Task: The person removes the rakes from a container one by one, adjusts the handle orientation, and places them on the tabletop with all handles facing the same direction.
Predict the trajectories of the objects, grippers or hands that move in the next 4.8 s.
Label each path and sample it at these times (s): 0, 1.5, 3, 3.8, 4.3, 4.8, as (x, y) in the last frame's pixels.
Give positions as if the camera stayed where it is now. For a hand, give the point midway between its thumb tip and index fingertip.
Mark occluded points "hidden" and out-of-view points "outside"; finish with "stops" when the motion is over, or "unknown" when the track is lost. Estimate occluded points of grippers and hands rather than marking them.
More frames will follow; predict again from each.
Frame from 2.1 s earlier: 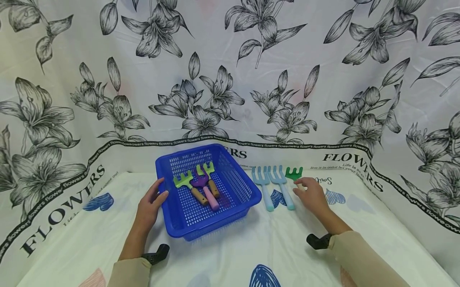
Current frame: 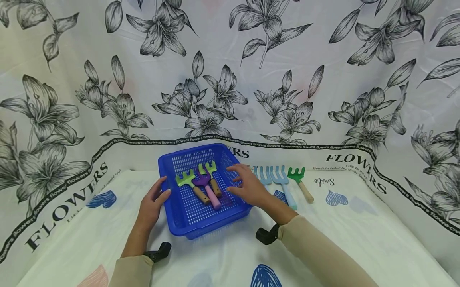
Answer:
purple rake with pink handle: (208, 189) (208, 188) (218, 175) (227, 169) (240, 166) (254, 166)
right hand: (221, 180) (200, 204) (216, 173) (233, 167) (252, 164) (272, 166)

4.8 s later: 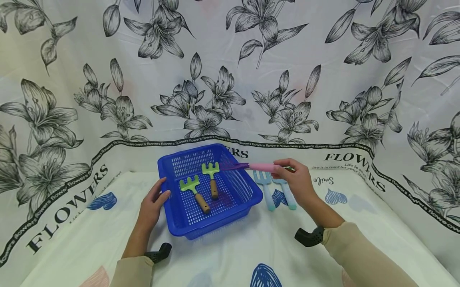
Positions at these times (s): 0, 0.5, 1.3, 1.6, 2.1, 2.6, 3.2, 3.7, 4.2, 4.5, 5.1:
purple rake with pink handle: (252, 166) (265, 168) (291, 172) (302, 175) (313, 178) (325, 181) (330, 184) (325, 187) stops
right hand: (270, 166) (284, 170) (307, 175) (315, 177) (326, 181) (338, 184) (345, 194) (336, 202) stops

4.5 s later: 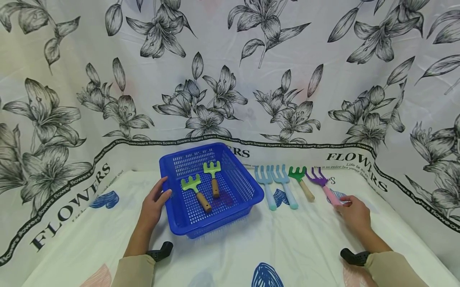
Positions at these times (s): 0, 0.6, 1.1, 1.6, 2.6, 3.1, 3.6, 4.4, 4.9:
right hand: (336, 204) (335, 203) (321, 186) (297, 180) (247, 180) (226, 183) (212, 187) (205, 187) (203, 195)

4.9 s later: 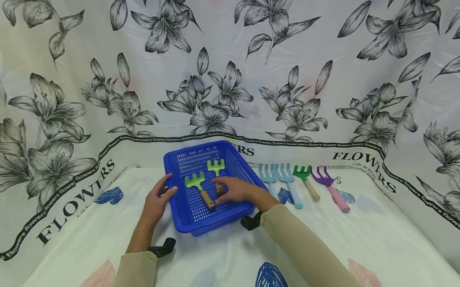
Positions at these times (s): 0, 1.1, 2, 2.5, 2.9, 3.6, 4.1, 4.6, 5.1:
lime green rake with wooden handle: (218, 177) (217, 179) (220, 187) (220, 186) (222, 181) (225, 174) (226, 174) (225, 175) (227, 167)
right hand: (208, 193) (209, 199) (208, 201) (208, 199) (211, 188) (220, 174) (223, 173) (225, 171) (229, 165)

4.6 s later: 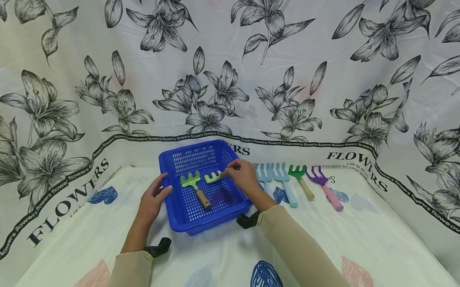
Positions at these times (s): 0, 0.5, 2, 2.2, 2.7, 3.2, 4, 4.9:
lime green rake with wooden handle: (221, 175) (223, 166) (253, 172) (255, 174) (271, 169) (292, 178) (321, 185) (346, 190)
right hand: (221, 170) (225, 164) (271, 173) (276, 174) (288, 176) (304, 186) (332, 194) (357, 198)

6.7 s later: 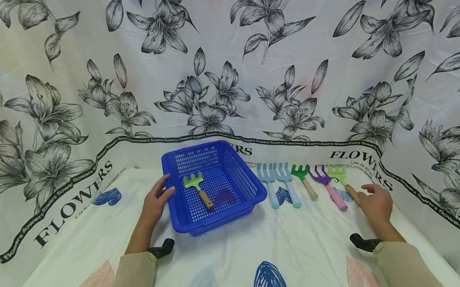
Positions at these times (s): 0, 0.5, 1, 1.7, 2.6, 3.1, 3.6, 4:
right hand: (359, 192) (345, 181) (317, 177) (283, 179) (247, 186) (234, 188) unknown

